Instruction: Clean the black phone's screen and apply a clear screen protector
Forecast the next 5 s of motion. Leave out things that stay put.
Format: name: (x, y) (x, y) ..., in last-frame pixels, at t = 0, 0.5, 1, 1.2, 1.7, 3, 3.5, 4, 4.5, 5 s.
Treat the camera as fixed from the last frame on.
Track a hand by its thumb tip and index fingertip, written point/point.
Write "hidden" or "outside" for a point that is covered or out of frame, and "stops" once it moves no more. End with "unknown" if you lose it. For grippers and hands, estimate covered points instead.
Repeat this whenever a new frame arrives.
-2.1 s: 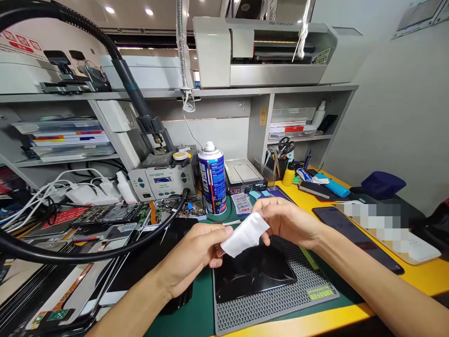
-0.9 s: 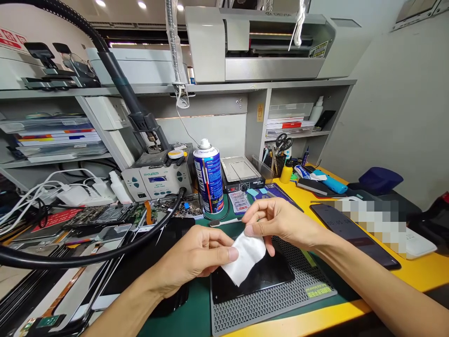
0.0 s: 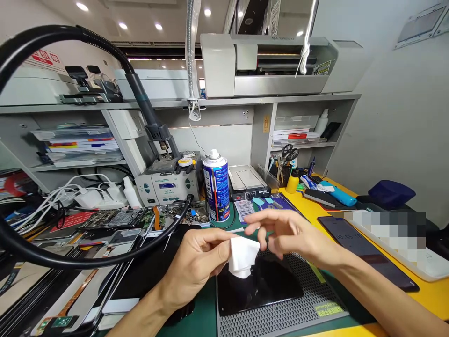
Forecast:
white cleaning cloth: (243, 256) (242, 251) (246, 258) (248, 259) (250, 260) (246, 274) (251, 291) (274, 282) (279, 281) (276, 273)
left hand: (241, 242)/(245, 249) (239, 239)/(242, 240) (242, 246)/(248, 244) (242, 248)/(246, 242) (246, 246)/(243, 266) (242, 263)/(247, 262) (236, 269)/(252, 273) (231, 254)/(235, 243) (234, 245)/(232, 237) (233, 248)/(227, 240)
right hand: (267, 247)/(247, 225) (260, 241)/(252, 253) (249, 253)/(252, 257) (249, 253)/(253, 256) (250, 252)/(257, 254) (254, 303)/(247, 261) (256, 310)/(247, 281) (271, 271)/(271, 284) (296, 278)/(289, 276) (301, 323)/(272, 278)

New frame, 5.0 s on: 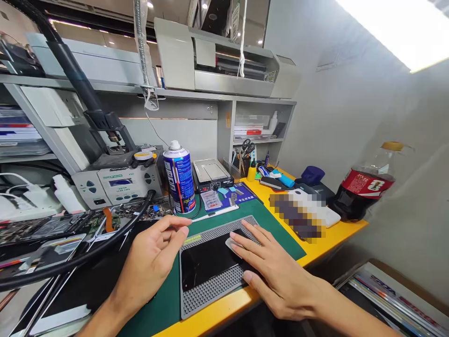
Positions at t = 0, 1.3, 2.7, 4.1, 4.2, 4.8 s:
white cleaning cloth: (232, 244) (236, 240) (238, 232) (231, 231) (232, 230) (217, 235)
left hand: (193, 229)/(189, 226) (198, 274)/(207, 241) (199, 280)/(205, 247) unknown
right hand: (250, 276)/(229, 249) (243, 281)/(231, 247) (239, 265)/(233, 236) (231, 267)/(229, 233) (233, 265)/(230, 233) (211, 274)/(213, 240)

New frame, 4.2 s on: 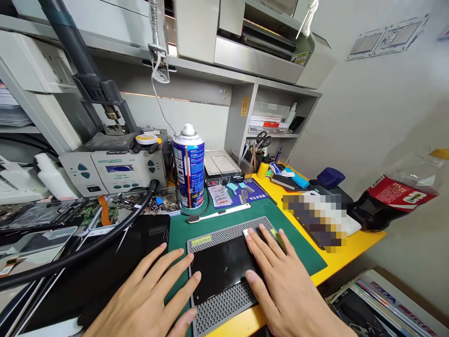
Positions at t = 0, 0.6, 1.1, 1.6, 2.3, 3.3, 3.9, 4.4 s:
white cleaning cloth: (247, 233) (231, 238) (248, 232) (190, 255) (250, 233) (188, 275) (192, 273) (195, 257)
left hand: (187, 308)/(199, 278) (192, 304)/(199, 279) (194, 304)/(199, 280) (186, 302)/(195, 279) (182, 309)/(194, 285) (165, 310)/(182, 318) (167, 309)/(182, 322) (167, 314)/(192, 315)
right hand: (250, 274)/(245, 237) (225, 284)/(226, 244) (248, 271)/(246, 236) (186, 302)/(186, 262) (255, 272)/(245, 238) (194, 329)/(185, 282) outside/(186, 283) (189, 311)/(191, 266)

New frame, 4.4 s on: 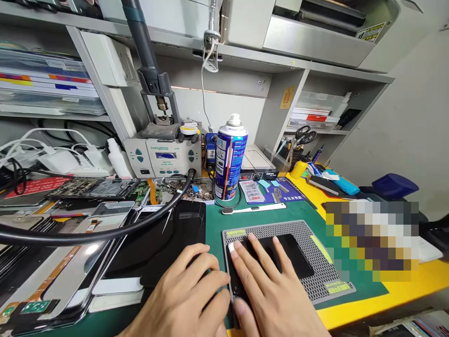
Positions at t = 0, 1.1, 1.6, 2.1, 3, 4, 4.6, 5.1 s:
white cleaning cloth: (232, 248) (269, 256) (255, 266) (272, 258) (292, 247) (296, 248) stops
right hand: (231, 298)/(229, 256) (268, 314)/(270, 262) outside/(254, 274) (271, 315)/(272, 265) (308, 291)/(291, 249) (306, 300)/(311, 323) (298, 287)/(308, 309) (318, 315)/(315, 320)

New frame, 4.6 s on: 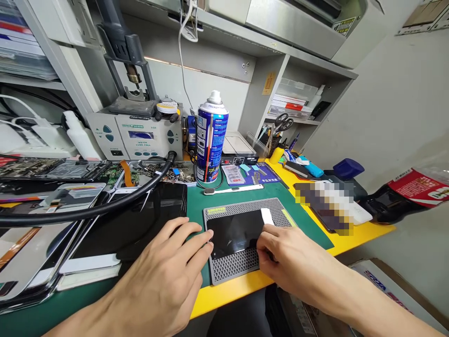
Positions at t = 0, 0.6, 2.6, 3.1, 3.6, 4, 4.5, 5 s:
white cleaning cloth: (267, 217) (267, 217) (267, 217) (267, 217) (266, 217) (268, 218) (274, 232) (233, 249)
right hand: (267, 248)/(273, 263) (280, 265)/(277, 268) unknown

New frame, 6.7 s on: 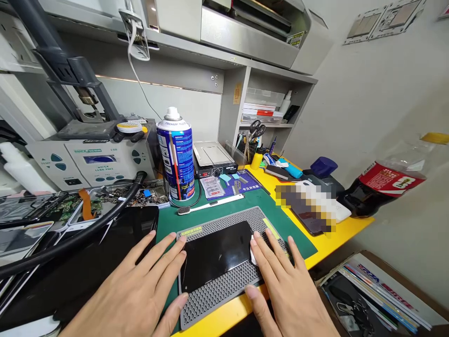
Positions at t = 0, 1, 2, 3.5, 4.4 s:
white cleaning cloth: (254, 251) (256, 257) (241, 256) (257, 255) (251, 257)
left hand: (179, 295)/(191, 256) (190, 293)/(186, 257) (184, 295)/(189, 262) (180, 298)/(186, 268) (181, 303)/(185, 271)
right hand: (247, 287)/(250, 244) (257, 294)/(251, 251) (233, 301)/(235, 259) (273, 285)/(257, 252) (261, 276)/(252, 247)

